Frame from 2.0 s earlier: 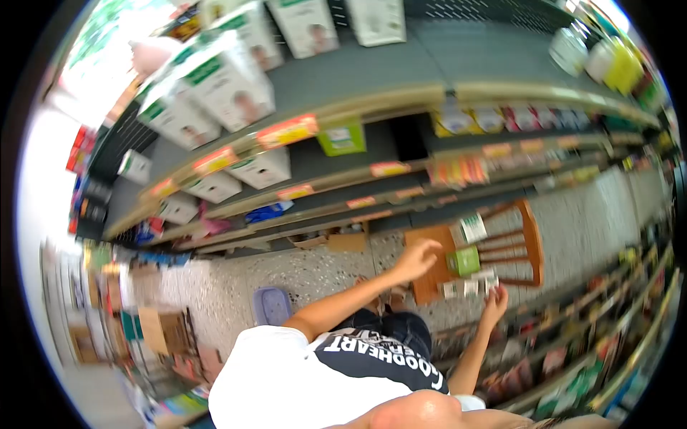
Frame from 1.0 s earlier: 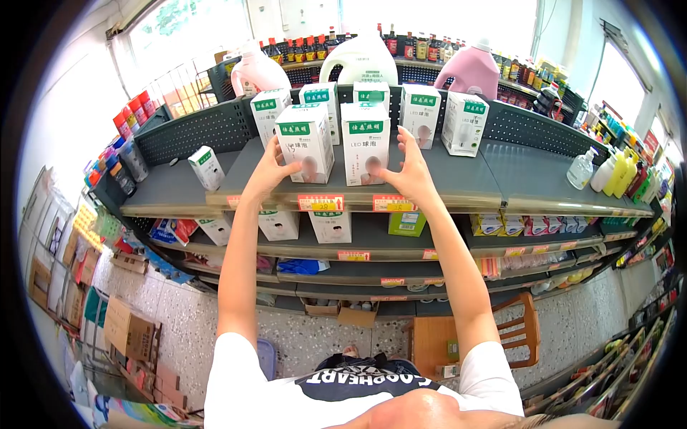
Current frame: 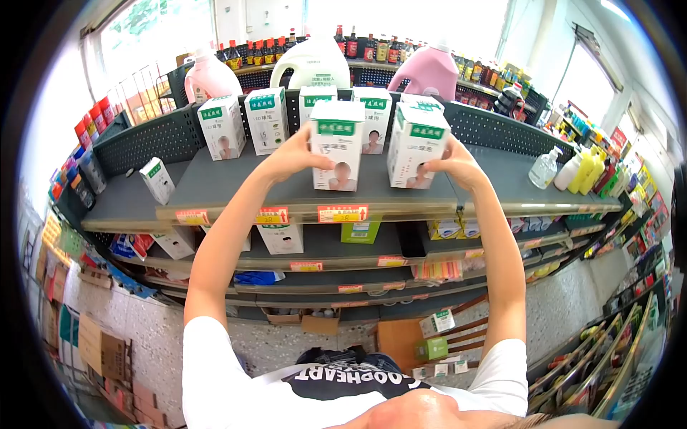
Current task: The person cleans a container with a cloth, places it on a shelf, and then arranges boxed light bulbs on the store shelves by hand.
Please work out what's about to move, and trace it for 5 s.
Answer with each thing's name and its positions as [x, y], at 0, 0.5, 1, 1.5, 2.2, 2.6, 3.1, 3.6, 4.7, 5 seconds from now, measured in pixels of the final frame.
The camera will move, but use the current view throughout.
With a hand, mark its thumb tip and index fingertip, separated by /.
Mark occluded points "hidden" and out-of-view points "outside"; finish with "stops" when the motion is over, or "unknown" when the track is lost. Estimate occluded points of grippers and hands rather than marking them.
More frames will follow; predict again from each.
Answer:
large white and green LED bulb box: [336, 145] [378, 147] stops
large white and green LED bulb box: [416, 148] [435, 151] stops
large white and green LED bulb box: [221, 128] [221, 128] [221, 128] [222, 126] [264, 123] [316, 138] [313, 145] [315, 167] stops
small white and green bulb box: [157, 180] [157, 180] [157, 180] [157, 180] [157, 180] [157, 180] [156, 175] [163, 180] [256, 170] [254, 166]
left hand: [331, 164]/[330, 129] [377, 166]/[367, 131] [343, 150]/[319, 110] [236, 125]/[193, 105] [284, 149]/[226, 116] [330, 161]/[276, 121] [162, 173]/[139, 165] [163, 184]/[148, 177] [247, 170]/[249, 147] [233, 170]/[209, 137]
right hand: [426, 168]/[424, 130] [445, 171]/[442, 138] [471, 140]/[489, 116] [355, 148]/[359, 120] [255, 130]/[272, 79] [310, 131]/[303, 91] [313, 134]/[301, 98] [242, 172]/[230, 149] [300, 214]/[294, 205] [339, 236]/[335, 224]

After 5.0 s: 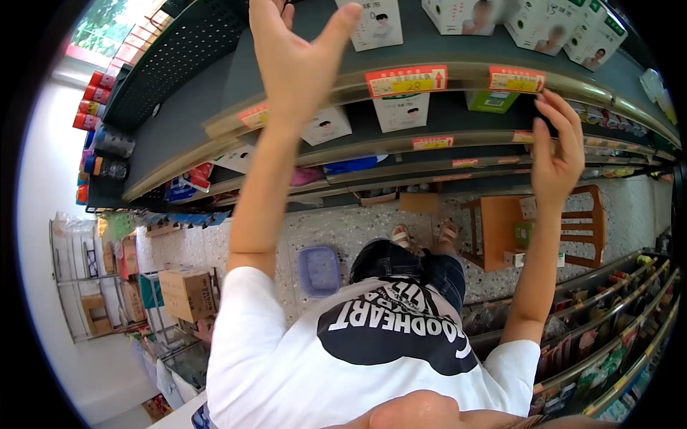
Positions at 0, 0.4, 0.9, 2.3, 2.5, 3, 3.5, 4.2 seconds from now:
lime green and white bulb box: [523, 234] [523, 234] [523, 234] [523, 234] [523, 234] [528, 235] [521, 238] [355, 196]
left hand: [350, 9]/outside [518, 199]/[524, 180] [553, 232]/[557, 216] [540, 254]/[542, 238] [540, 248]/[542, 228] [536, 244]/[544, 223] [532, 251]/[546, 223] [333, 288]/[255, 221]
right hand: [541, 118]/[538, 101] [565, 192]/[564, 183] [572, 229]/[571, 221] [553, 281]/[557, 276] [548, 278]/[553, 272] [542, 271]/[546, 265] [542, 257]/[560, 228] [392, 260]/[372, 152]

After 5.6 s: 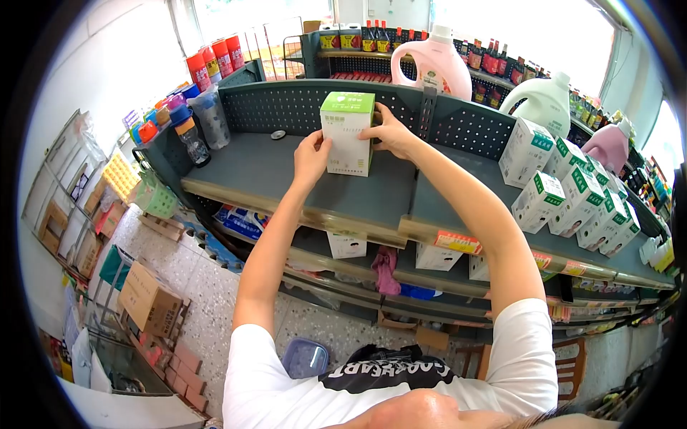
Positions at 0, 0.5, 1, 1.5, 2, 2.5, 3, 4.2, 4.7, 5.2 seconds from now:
lime green and white bulb box: [348, 133] [333, 140] stops
white and green 30W bulb box: [535, 354] [535, 354] [535, 354] [535, 354] [535, 354] [535, 354] [535, 354] [483, 338] [301, 320] [221, 166]
left hand: [329, 139]/[328, 133] [313, 149]/[312, 141] [303, 155]/[287, 138] [513, 248]/[516, 227] [575, 354]/[579, 348] [541, 366]/[543, 359] [527, 367]/[524, 356] [481, 363]/[472, 344] [309, 353]/[276, 332] [219, 185]/[199, 162]
right hand: [359, 136]/[370, 106] [344, 145]/[356, 112] [346, 146]/[360, 106] [542, 273]/[548, 258] [575, 367]/[580, 359] [550, 378]/[556, 372] [540, 362]/[545, 356] [492, 359]/[505, 339] [333, 345]/[331, 312] [237, 175]/[243, 132]

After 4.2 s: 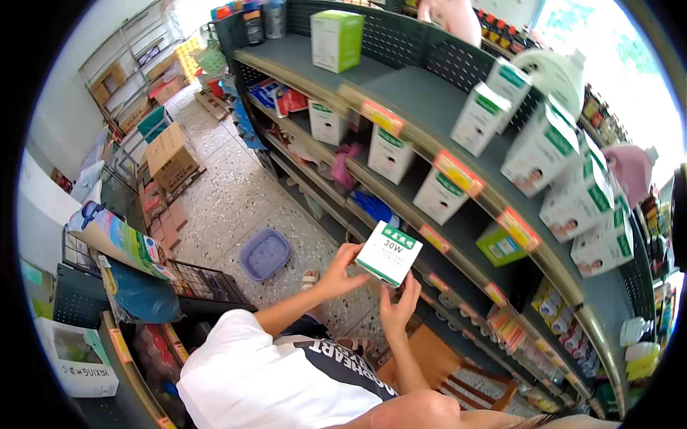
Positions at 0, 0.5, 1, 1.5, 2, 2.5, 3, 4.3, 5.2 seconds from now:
white and green 30W bulb box: [388, 255] [240, 123] [249, 27] [291, 27] [289, 24] [292, 25] [292, 25] hidden hidden
left hand: [368, 277]/[368, 246] [232, 150]/[223, 126] [243, 36]/[239, 24] [283, 32]/[286, 21] [280, 30]/[274, 17] [313, 44]/[309, 28] [310, 83]/[314, 66] [433, 391]/[444, 386] [436, 406]/[450, 404]
right hand: [385, 287]/[407, 271] [245, 142]/[254, 111] [253, 30]/[266, 9] [286, 33]/[304, 14] [293, 19]/[298, 5] [345, 24]/[362, 17] [367, 77]/[370, 58] [425, 428]/outside [436, 413]/[448, 420]

